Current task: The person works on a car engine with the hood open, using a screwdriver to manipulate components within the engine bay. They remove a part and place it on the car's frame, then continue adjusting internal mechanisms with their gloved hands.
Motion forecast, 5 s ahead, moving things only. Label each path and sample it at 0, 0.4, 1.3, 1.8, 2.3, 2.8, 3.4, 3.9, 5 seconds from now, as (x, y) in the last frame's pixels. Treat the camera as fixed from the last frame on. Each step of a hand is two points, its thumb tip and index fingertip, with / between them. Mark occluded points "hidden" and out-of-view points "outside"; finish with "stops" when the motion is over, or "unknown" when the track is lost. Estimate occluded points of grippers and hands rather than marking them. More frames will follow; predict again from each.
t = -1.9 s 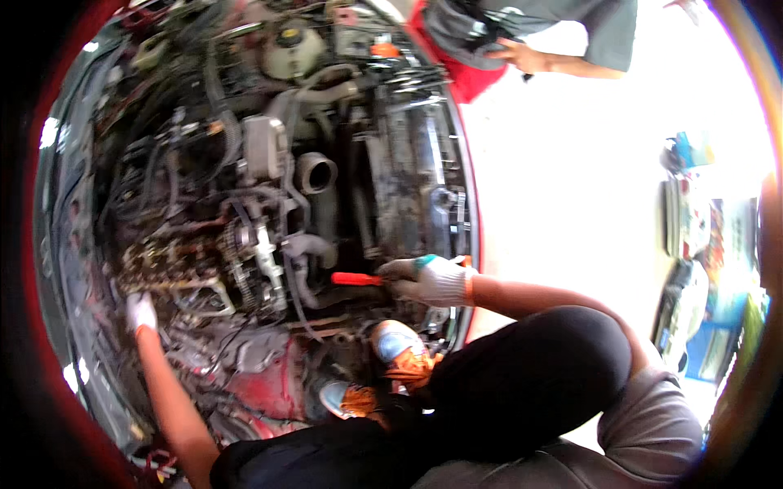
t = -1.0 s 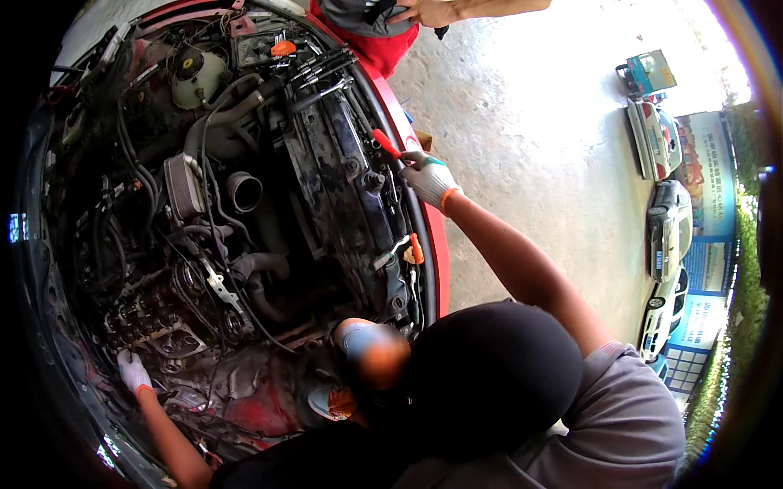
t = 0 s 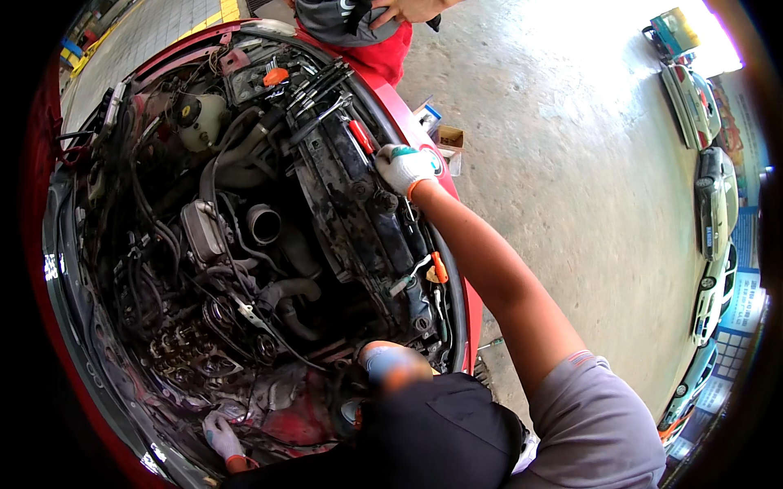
dark-handled socket screwdriver: hidden hidden hidden hidden hidden (398, 127) (413, 218) (394, 229) (334, 319)
left hand: (219, 420)/(220, 419) (224, 423)/(220, 421) (227, 425)/(224, 422) (229, 426)/(225, 422) (230, 426)/(226, 422) (230, 424)/(227, 421) (218, 423)/(216, 421) (201, 380)/(193, 362) (332, 336)/(326, 315)
right hand: (382, 162)/(383, 160) (384, 148)/(386, 144) (383, 147)/(374, 138) (382, 144)/(377, 136) (381, 144)/(380, 139) (397, 131)/(398, 130) (417, 220)/(429, 221) (389, 249)/(396, 252) (417, 246)/(428, 248)

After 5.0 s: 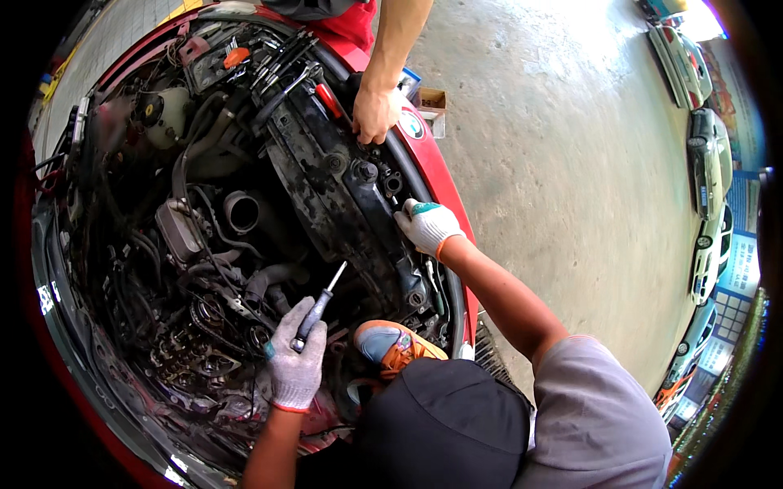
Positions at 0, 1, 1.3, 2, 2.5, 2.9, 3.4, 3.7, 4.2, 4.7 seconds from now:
dark-handled socket screwdriver: (319, 306) (348, 302) (271, 357) (225, 410) (224, 400) (225, 398) (223, 405) (221, 399) (224, 393) (218, 387)
left hand: (319, 325)/(311, 303) (352, 330)/(348, 300) (281, 372)/(265, 346) (224, 422)/(228, 417) (221, 416)/(227, 412) (221, 415)/(230, 415) (229, 416)/(225, 410) (232, 418)/(221, 405) (237, 420)/(225, 408) (235, 428)/(211, 415)
right hand: (402, 216)/(414, 217) (366, 215)/(356, 218) (285, 270)/(291, 281) (271, 383)/(263, 372) (291, 365)/(294, 358) (292, 363)/(298, 357) (204, 378)/(213, 372) (152, 388)/(159, 372) (216, 395)/(228, 407) (217, 386)/(227, 396)

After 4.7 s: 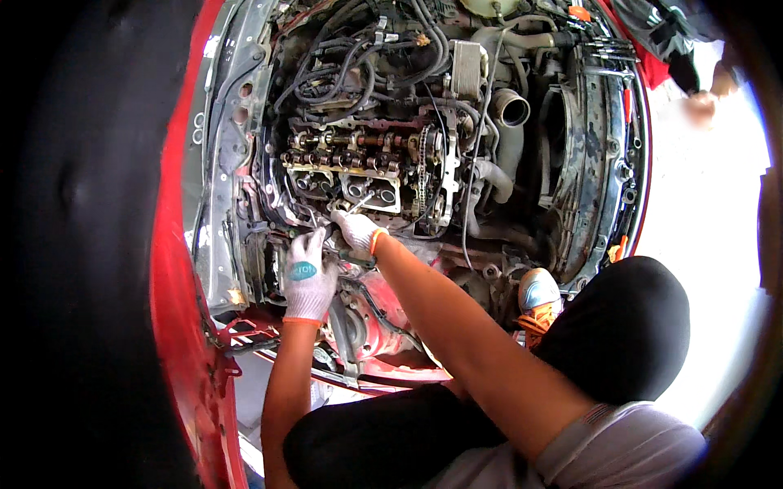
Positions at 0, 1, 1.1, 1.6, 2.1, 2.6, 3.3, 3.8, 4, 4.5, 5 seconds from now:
left hand: (330, 260)/(322, 228) (332, 253)/(323, 232) (317, 233)/(328, 236) (333, 242)/(333, 233) (331, 239)/(331, 234) (321, 232)/(331, 235) (318, 235)/(322, 229) (329, 235)/(335, 230) stops
right hand: (336, 214)/(335, 230) (332, 219)/(336, 241) (334, 215)/(335, 234) (335, 221)/(342, 239) (338, 217)/(337, 235) (333, 215)/(332, 226) (323, 223)/(335, 232) (343, 222)/(342, 221) (334, 226)/(331, 225) (335, 216)/(332, 220) (334, 219)/(332, 224)

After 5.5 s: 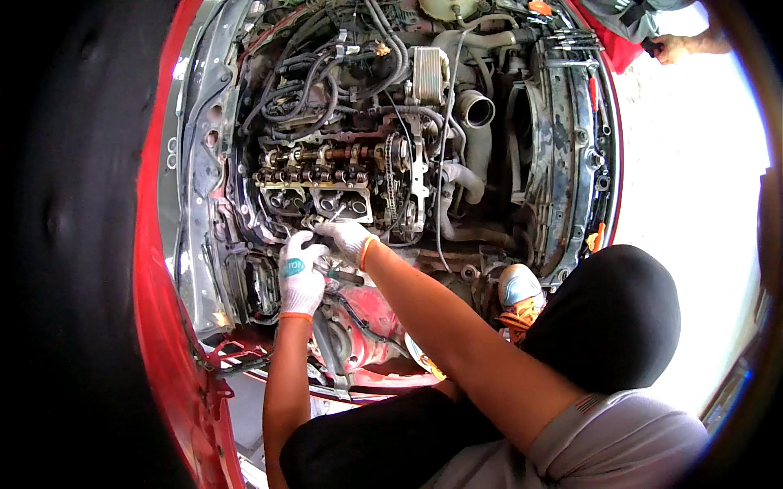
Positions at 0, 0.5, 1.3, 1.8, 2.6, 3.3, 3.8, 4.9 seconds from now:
left hand: (303, 244)/(307, 240) (298, 244)/(306, 240) (309, 247)/(310, 239) (302, 244)/(309, 240) (307, 244)/(309, 241) (315, 243)/(315, 235) (295, 237)/(299, 233) (270, 222)/(274, 221)

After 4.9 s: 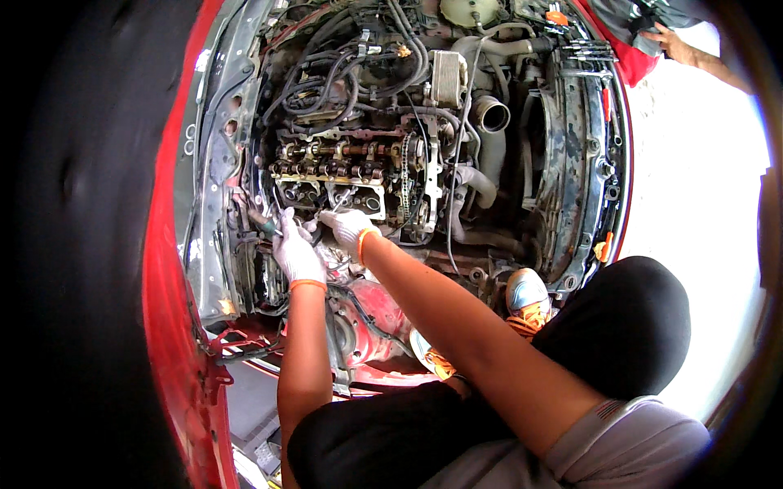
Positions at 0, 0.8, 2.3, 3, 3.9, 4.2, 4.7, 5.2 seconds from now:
left hand: (286, 212)/(291, 212) (325, 213)/(320, 202) (321, 225)/(321, 209) (326, 221)/(328, 209) (321, 225)/(326, 210) (321, 220)/(325, 209) (313, 216)/(316, 204) (317, 225)/(320, 211)

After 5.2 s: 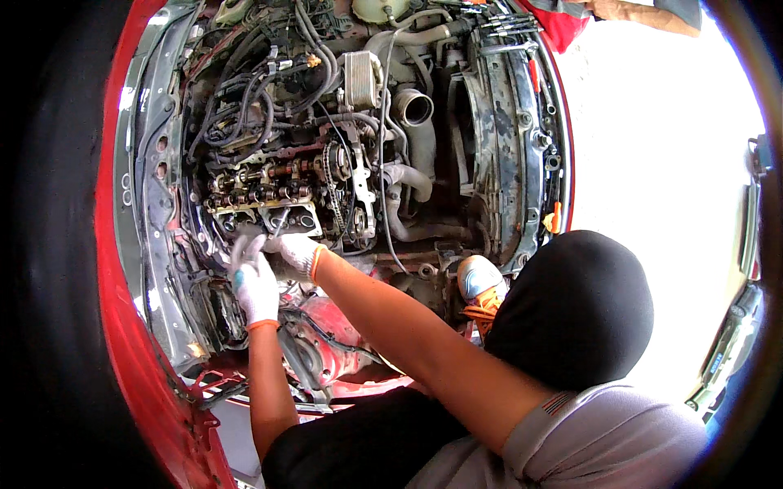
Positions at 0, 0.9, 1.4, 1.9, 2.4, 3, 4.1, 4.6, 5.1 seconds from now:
right hand: (259, 245)/(254, 249) (258, 238)/(252, 244) (264, 237)/(256, 240) (259, 238)/(254, 244) (267, 233)/(262, 240) (265, 242)/(258, 247) (283, 241)/(278, 251) (285, 239)/(273, 250) (291, 238)/(274, 249)

